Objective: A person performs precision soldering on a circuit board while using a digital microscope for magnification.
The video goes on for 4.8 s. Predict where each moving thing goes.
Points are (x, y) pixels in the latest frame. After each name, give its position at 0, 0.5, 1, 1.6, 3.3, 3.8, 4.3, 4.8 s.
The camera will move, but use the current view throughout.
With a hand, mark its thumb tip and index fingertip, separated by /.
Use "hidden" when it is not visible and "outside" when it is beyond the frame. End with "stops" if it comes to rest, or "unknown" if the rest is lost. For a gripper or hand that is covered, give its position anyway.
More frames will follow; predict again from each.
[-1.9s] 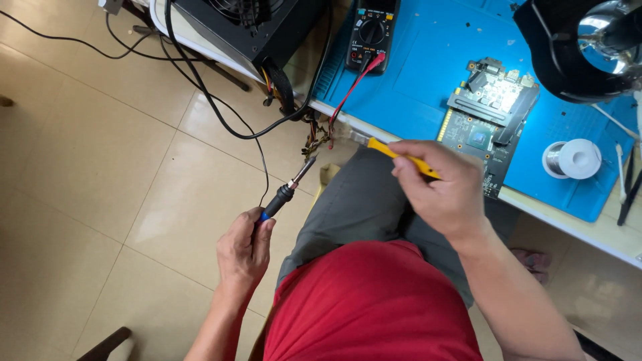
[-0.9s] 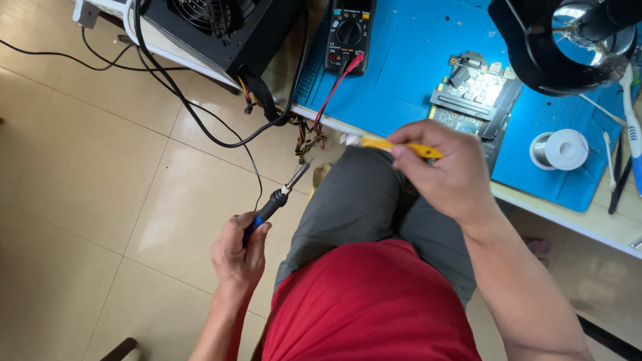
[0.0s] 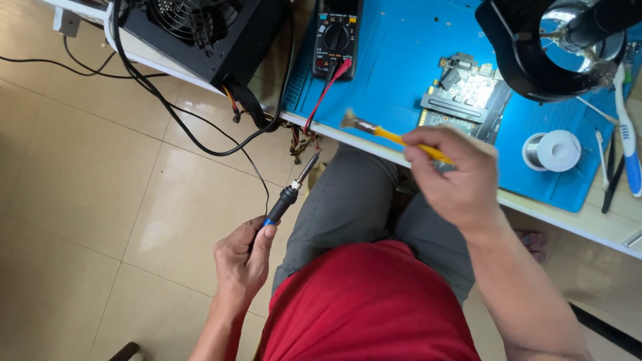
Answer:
soldering iron with blue and black handle: (282, 205) (295, 206) (297, 205) (298, 196) hidden hidden outside outside
yellow-handled brush: (399, 140) (406, 161) (428, 141) (419, 144) outside outside outside outside
left hand: (273, 230)/(277, 226) (274, 221)/(286, 247) (273, 217)/(293, 246) (274, 207)/(296, 237) unknown
right hand: (408, 147)/(404, 140) (418, 168)/(417, 160) (443, 150)/(443, 141) (427, 160)/(427, 159) outside outside outside (608, 189)/outside

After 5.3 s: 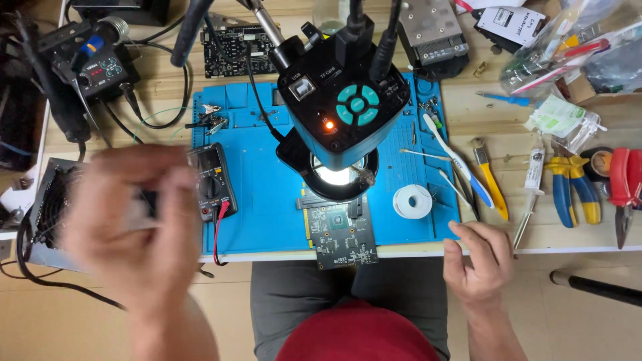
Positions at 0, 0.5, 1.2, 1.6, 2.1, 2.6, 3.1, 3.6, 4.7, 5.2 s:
left hand: (179, 163)/(183, 162) (347, 174)/(323, 135) (346, 165)/(338, 159) (347, 160)/(334, 165) (348, 160)/(332, 168) (348, 160)/(332, 168) (346, 162)/(336, 164) (271, 212)/(267, 212) (325, 222)/(299, 186) (325, 222)/(299, 187)
right hand: (449, 239)/(452, 225) (440, 243)/(443, 227) (433, 239)/(437, 227) (432, 238)/(436, 227) (431, 236)/(434, 227) (431, 235)/(433, 227) (430, 234)/(432, 226) (424, 247)/(427, 236) (372, 260)/(369, 252) (371, 260)/(368, 251)

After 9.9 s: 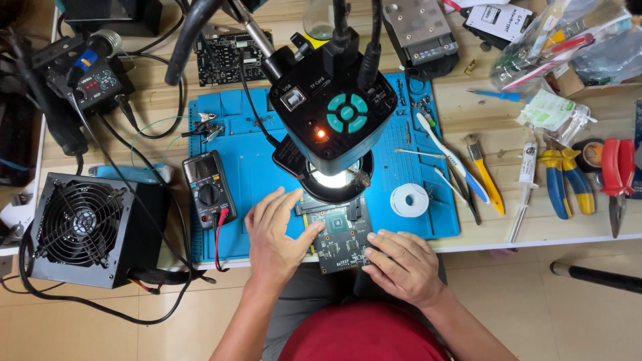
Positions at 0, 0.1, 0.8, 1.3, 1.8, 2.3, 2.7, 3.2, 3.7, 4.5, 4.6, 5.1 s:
left hand: (322, 225)/(301, 193) (322, 225)/(301, 194) (321, 225)/(302, 193) (321, 225)/(302, 194) (321, 226)/(302, 194) (321, 225)/(302, 194) (321, 225)/(302, 194) (321, 225)/(302, 194) (323, 227)/(297, 194) (309, 220)/(293, 197) stops
right hand: (364, 264)/(365, 251) (363, 264)/(366, 251) (364, 262)/(365, 253) (363, 263)/(366, 253) (364, 264)/(365, 251) (364, 264)/(366, 251) (365, 263)/(367, 251) (365, 263)/(368, 251) (379, 285)/(377, 260) (509, 235)/(515, 229) (524, 223)/(527, 219) (511, 185)/(534, 175)

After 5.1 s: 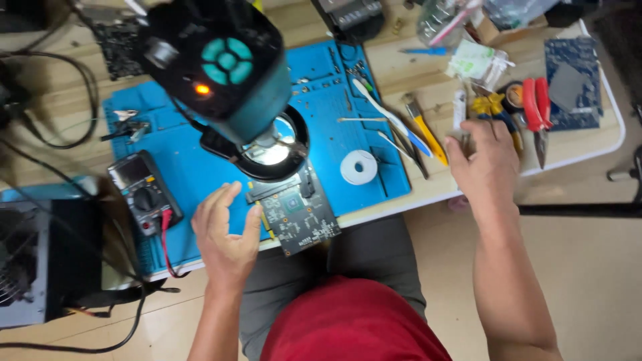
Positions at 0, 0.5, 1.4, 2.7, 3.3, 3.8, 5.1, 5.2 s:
white flux syringe: (459, 110) (458, 116) (432, 128) (400, 133) (399, 132) (396, 143) (373, 128) (385, 121)
slim metal craft knife: (457, 171) (456, 179) (458, 146) (459, 153) stops
left hand: (259, 206)/(240, 187) (256, 209)/(237, 188) (253, 208)/(246, 195) (230, 210)/(233, 201) (238, 212)/(239, 203) stops
right hand: (449, 138)/(466, 125) (466, 138)/(467, 137) (438, 153)/(435, 144) (397, 177)/(400, 157) (382, 184)/(398, 155) (382, 189)/(400, 155) (346, 176)/(368, 146) (352, 171)/(378, 143)

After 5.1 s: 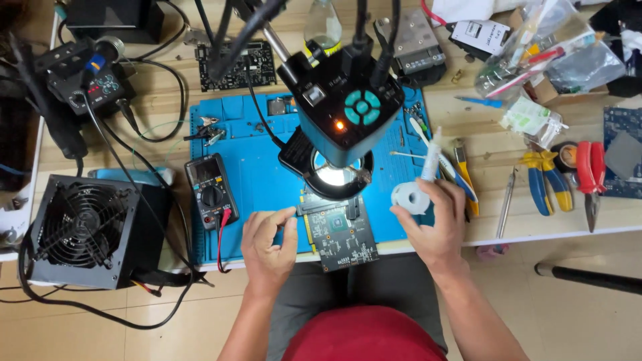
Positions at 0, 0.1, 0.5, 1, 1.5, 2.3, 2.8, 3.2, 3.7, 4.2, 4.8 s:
white flux syringe: (430, 165) (443, 162) (451, 157) (444, 184) (364, 216) (356, 210) stops
left hand: (291, 216)/(296, 209) (291, 218)/(293, 210) (292, 220)/(295, 211) (296, 217)/(295, 206) (336, 243)/(334, 221) (352, 245)/(346, 210) stops
right hand: (394, 205)/(421, 181) (399, 201)/(431, 179) (410, 197)/(435, 176) (415, 230)/(438, 201) (387, 259)/(375, 223) (373, 243)/(363, 212) stops

